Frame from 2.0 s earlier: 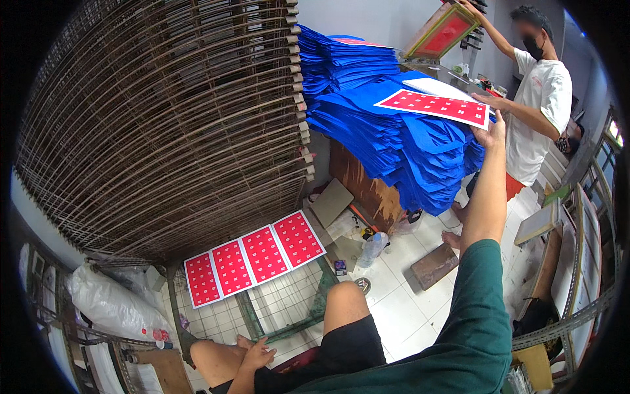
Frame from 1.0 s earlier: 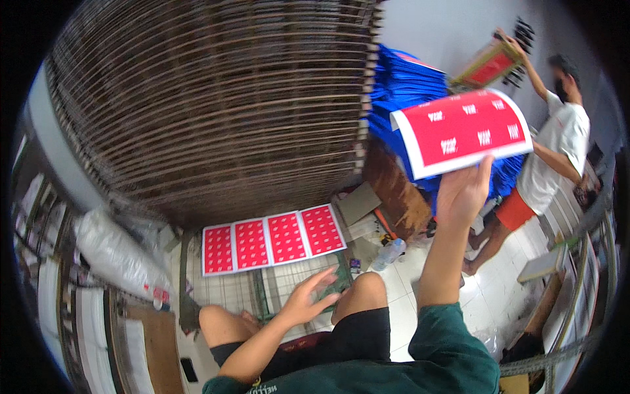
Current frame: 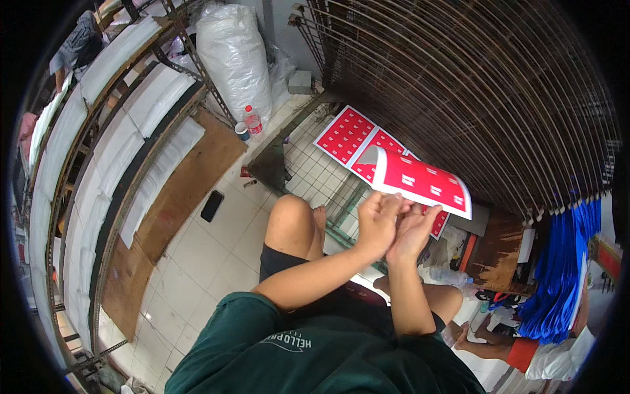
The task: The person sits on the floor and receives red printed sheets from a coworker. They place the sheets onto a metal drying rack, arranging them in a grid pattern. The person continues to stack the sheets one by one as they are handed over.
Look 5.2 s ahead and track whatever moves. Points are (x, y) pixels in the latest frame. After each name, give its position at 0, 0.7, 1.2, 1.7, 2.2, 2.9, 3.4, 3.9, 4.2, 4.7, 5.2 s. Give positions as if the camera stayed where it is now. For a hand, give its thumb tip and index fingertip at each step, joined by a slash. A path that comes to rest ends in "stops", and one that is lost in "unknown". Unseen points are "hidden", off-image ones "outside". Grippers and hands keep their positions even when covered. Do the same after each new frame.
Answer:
red printed sheet: (418, 181) (304, 95) (308, 112) (312, 115) stops
left hand: (396, 193)/(400, 195) (291, 88)/(292, 85) (284, 119)/(283, 117) (285, 125)/(283, 123) (287, 126)/(285, 125) (282, 186)/(271, 180) (288, 183)/(275, 172) (372, 281)/(382, 254) (359, 280)/(372, 256) (363, 282)/(366, 265) (361, 291)/(367, 273)
right hand: (440, 209)/(422, 191) (421, 270)/(421, 272) (404, 267)/(402, 272) (398, 270)/(397, 276) (395, 268)/(395, 274) (396, 267)/(395, 267) (412, 264)/(415, 257) (398, 271)/(404, 260) (409, 270)/(416, 263) (402, 280)/(409, 272) (394, 282)/(400, 275)

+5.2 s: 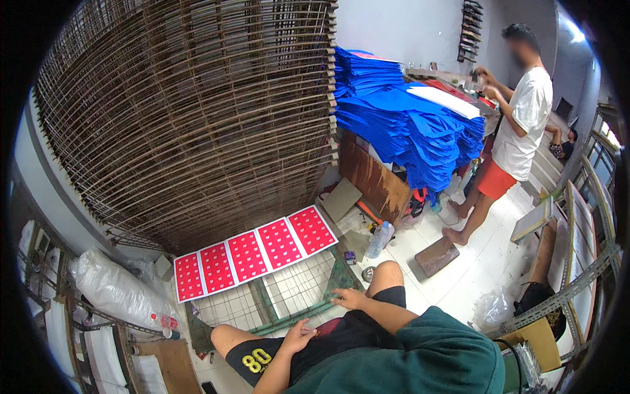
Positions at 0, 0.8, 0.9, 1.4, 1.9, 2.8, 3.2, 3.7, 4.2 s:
red printed sheet: hidden (453, 99) (453, 99) (453, 99) (453, 99) (453, 99) (453, 99) (452, 107) (426, 92)
right hand: (332, 301)/(333, 293) (334, 298)/(334, 290) (333, 300)/(333, 292) (333, 296)/(332, 289) (442, 165)/(434, 158) (496, 127)/(484, 126) (497, 131)/(478, 124) (484, 116)/(477, 113) (505, 95)/(498, 84)

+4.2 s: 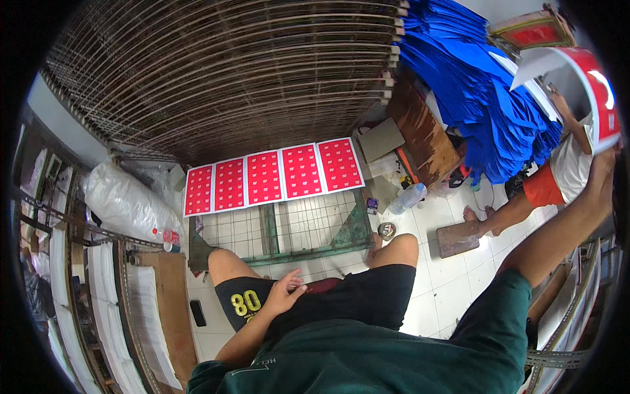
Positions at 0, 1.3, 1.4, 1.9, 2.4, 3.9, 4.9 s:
red printed sheet: (586, 84) (334, 234) (335, 235) (333, 230) (332, 230) stops
left hand: (302, 289)/(298, 272) (240, 289)/(232, 280) (241, 289)/(235, 279) (245, 287)/(235, 278) (244, 289)/(234, 279) (240, 291)/(233, 281) (308, 284)/(302, 273)
right hand: (608, 132)/(604, 113) (345, 254)/(350, 259) (344, 255)/(349, 262) (344, 255)/(347, 260) (344, 255)/(346, 258) (350, 248)/(363, 255) (355, 237)/(358, 231)

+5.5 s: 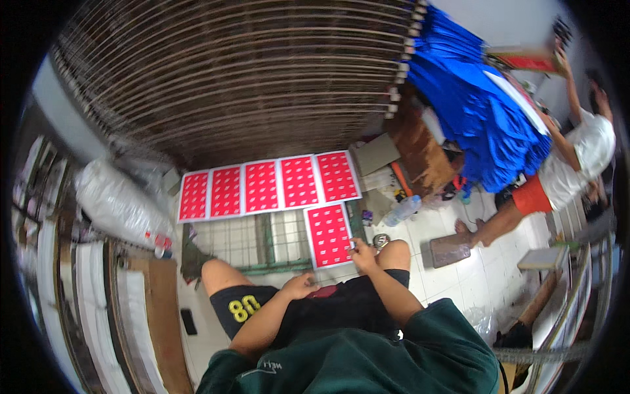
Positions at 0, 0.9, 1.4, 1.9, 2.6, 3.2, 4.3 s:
red printed sheet: hidden (587, 130) (587, 130) (587, 130) (587, 130) (587, 130) (544, 119)
left hand: (319, 288)/(312, 277) (315, 287)/(309, 275) (313, 286)/(306, 273) (312, 287)/(305, 273) (312, 287)/(305, 274) (308, 288)/(302, 276) (303, 287)/(296, 277)
right hand: (349, 250)/(352, 239) (458, 195)/(458, 186) (507, 175)/(506, 166) (520, 176)/(518, 168) (542, 169)/(538, 161) (552, 161)/(544, 153) (554, 136)/(546, 126)

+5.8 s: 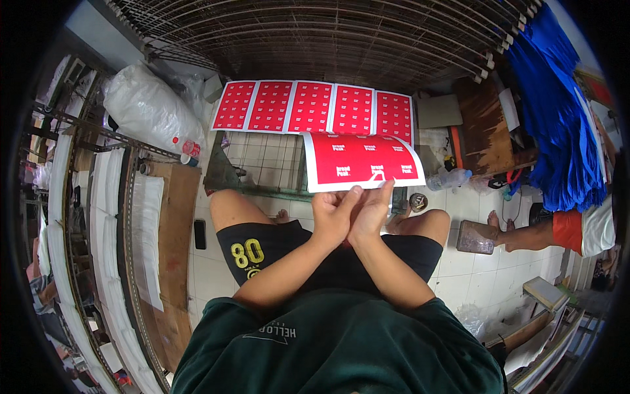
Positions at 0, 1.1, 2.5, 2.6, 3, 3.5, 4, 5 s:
red printed sheet: (362, 160) (321, 163) (324, 169) stops
left hand: (357, 187)/(356, 180) (310, 194)/(304, 190) (314, 210)/(308, 205) (314, 211)/(308, 205) (316, 212)/(312, 208) (317, 212)/(310, 211) (304, 216)/(293, 216) (337, 199)/(337, 183)
right hand: (393, 181)/(374, 164) (457, 204)/(451, 203) (456, 203)/(450, 204) (456, 204)/(450, 205) (457, 204)/(451, 206) (456, 202)/(451, 205) (455, 201)/(450, 203) (575, 174)/(579, 167)

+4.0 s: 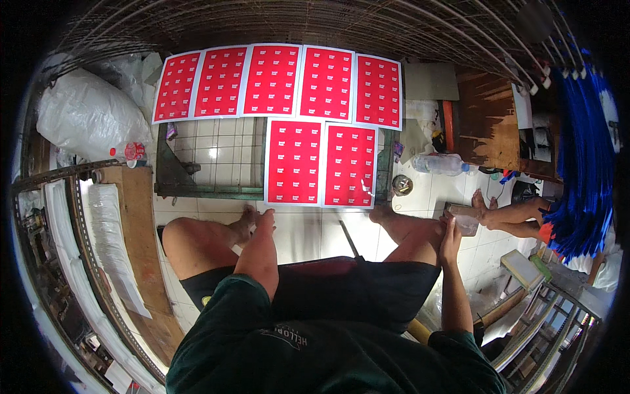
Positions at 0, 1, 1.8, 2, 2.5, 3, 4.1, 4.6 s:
left hand: (272, 212)/(260, 211) (314, 225)/(310, 201) (313, 239)/(306, 223) (317, 241)/(310, 224) (316, 238)/(308, 222) (310, 238)/(302, 222) (389, 256)/(388, 223) outside/(510, 393)
right hand: (454, 216)/(445, 211) (591, 248)/(596, 237) (596, 205)/(595, 203) (594, 205)/(593, 204) (592, 204)/(591, 202) (606, 247)/(601, 224) unknown

